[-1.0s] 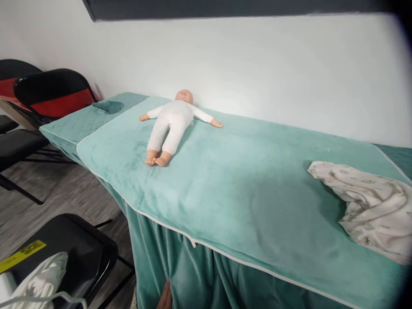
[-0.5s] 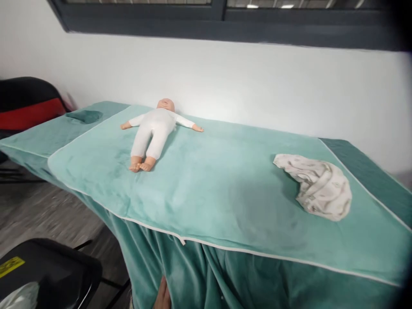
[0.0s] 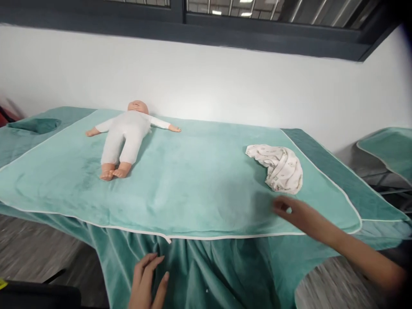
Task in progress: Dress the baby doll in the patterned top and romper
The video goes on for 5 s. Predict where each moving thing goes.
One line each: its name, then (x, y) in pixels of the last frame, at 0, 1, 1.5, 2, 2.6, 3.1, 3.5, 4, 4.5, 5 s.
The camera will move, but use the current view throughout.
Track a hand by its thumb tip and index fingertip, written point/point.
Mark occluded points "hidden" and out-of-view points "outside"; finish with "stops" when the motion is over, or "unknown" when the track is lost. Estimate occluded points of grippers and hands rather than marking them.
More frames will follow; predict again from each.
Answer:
white patterned long-sleeved baby top: (257, 154) (203, 171) (155, 175) (161, 178) (183, 183) (199, 194) (199, 196) (205, 200) (200, 193) (204, 166)
white patterned baby romper: (283, 170) (241, 157) (255, 153) (268, 166) (265, 165) (291, 189) (296, 191) stops
left hand: (166, 272)/(167, 258) (215, 207)/(197, 182) (151, 177)/(144, 166) (167, 178)/(158, 167) (193, 195)/(188, 183) (190, 186)/(187, 177) (189, 185)/(181, 157) (185, 179)/(188, 166) (162, 163)/(161, 161) (147, 154)/(149, 147)
right hand: (275, 212)/(275, 213) (251, 143)/(250, 147) (279, 133)/(282, 133) (278, 160)/(276, 157) (268, 170)/(271, 170) (272, 187)/(272, 167) (220, 179)/(213, 176) (213, 180)/(216, 175) (237, 157)/(224, 147) (259, 147)/(244, 144)

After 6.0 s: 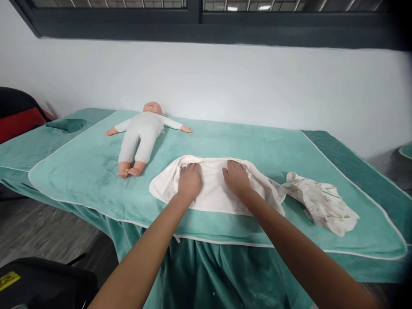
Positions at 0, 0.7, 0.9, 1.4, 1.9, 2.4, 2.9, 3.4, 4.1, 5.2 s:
white patterned long-sleeved baby top: (214, 183) (214, 159) (214, 161) (215, 162) (215, 162) (215, 162) (215, 162) (215, 162) (217, 166) (218, 167)
left hand: (197, 173)/(200, 166) (204, 148)/(198, 143) (204, 149)/(199, 146) (204, 148)/(199, 144) (204, 148)/(199, 145) (204, 148)/(199, 145) (202, 150)/(197, 147) stops
right hand: (225, 170)/(227, 163) (225, 150)/(228, 142) (224, 151)/(227, 145) (225, 150)/(227, 143) (224, 150)/(227, 144) (225, 151)/(223, 146) (217, 160)/(218, 152) (232, 189)/(228, 181) (263, 162)/(266, 165) (259, 153)/(257, 148)

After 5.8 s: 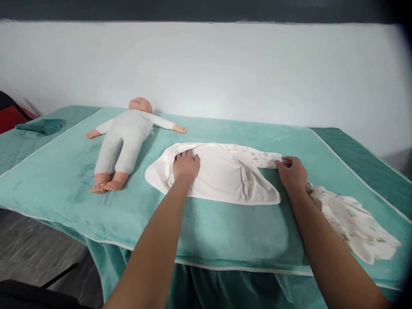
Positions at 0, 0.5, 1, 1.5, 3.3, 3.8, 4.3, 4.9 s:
left hand: (196, 155)/(192, 151) (196, 155)/(191, 149) (196, 155)/(191, 149) (196, 155)/(191, 151) (160, 171)/(159, 161) (155, 169)/(163, 162) (191, 197)/(195, 194) (180, 197)/(181, 196)
right hand: (277, 161)/(282, 158) (282, 162)/(282, 155) (264, 161)/(262, 152) (265, 162)/(267, 158) (182, 166)/(177, 157) (187, 163)/(185, 160) (195, 150)/(189, 151) (195, 154)/(183, 153)

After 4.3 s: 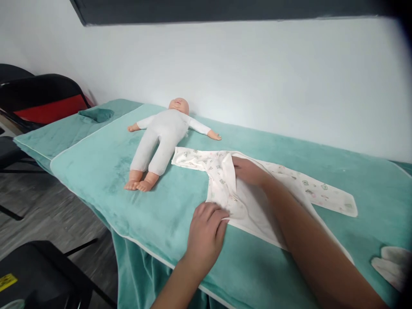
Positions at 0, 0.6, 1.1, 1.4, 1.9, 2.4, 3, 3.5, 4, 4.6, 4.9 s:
baby doll with white cloth body: (168, 127) (168, 127) (168, 127) (168, 127) (168, 127) (168, 127) (163, 128) (172, 131) (208, 137) (254, 183) (251, 190)
white patterned long-sleeved baby top: (257, 197) (249, 199) (241, 198) (240, 197) (238, 199) (240, 198) (258, 197) stops
left hand: (225, 219)/(230, 216) (213, 217)/(215, 216) (186, 202)/(181, 203) (184, 196)/(176, 191) (184, 193)/(183, 192) (181, 205)/(176, 198) (136, 160)/(138, 155) (150, 137)/(158, 136) (192, 154)/(191, 139) (244, 214)/(232, 185) (240, 209)/(229, 184)
right hand: (233, 162)/(225, 161) (231, 165)/(218, 161) (229, 157)/(225, 148) (223, 158)/(219, 154) (221, 160)/(220, 160) (220, 164)/(215, 163) (195, 124)/(198, 122) (174, 112)/(181, 118) unknown

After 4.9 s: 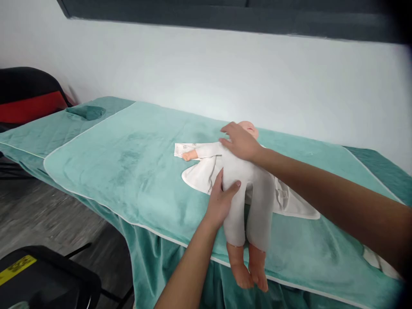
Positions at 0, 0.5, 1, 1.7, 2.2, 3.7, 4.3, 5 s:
white patterned long-sleeved baby top: (281, 196) (281, 196) (220, 178) (216, 173) (219, 172) (293, 190) (240, 164) (244, 154)
left hand: (239, 181)/(228, 166) (226, 175)/(219, 168) (212, 161)/(208, 156) (201, 150)/(201, 155) (210, 153)/(211, 155) (267, 156)/(270, 159) (215, 177)/(217, 175) (242, 192)/(242, 187)
right hand: (223, 138)/(221, 133) (205, 153)/(208, 150) (214, 146)/(213, 144) (215, 153)/(219, 154) unknown

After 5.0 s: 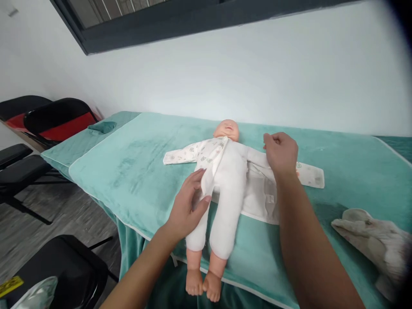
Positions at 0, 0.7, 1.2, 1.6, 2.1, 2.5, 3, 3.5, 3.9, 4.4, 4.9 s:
baby doll with white cloth body: (223, 167) (219, 158) (215, 154) (214, 153) (214, 155) (218, 167) stops
white patterned long-sleeved baby top: (211, 159) (211, 159) (258, 189) (259, 190) (266, 184) (238, 168) (224, 168) (219, 166) stops
left hand: (208, 198)/(207, 193) (257, 162)/(265, 152) (257, 148)/(266, 144) (251, 149)/(260, 147) (255, 154)/(255, 144) (232, 133)/(238, 133) (223, 140)/(219, 141) (196, 150)/(197, 145) (170, 156)/(170, 151) (162, 154)/(164, 147) (159, 155)/(157, 146)
right hand: (265, 138)/(265, 145) (307, 155)/(310, 153) (267, 164)/(275, 166) (275, 158)/(279, 161) (282, 149)/(271, 146) (252, 183)/(242, 158) (245, 178)/(237, 170) (257, 162)/(254, 161) (259, 162)/(257, 165) (232, 200)/(235, 189) (251, 196)/(250, 201)

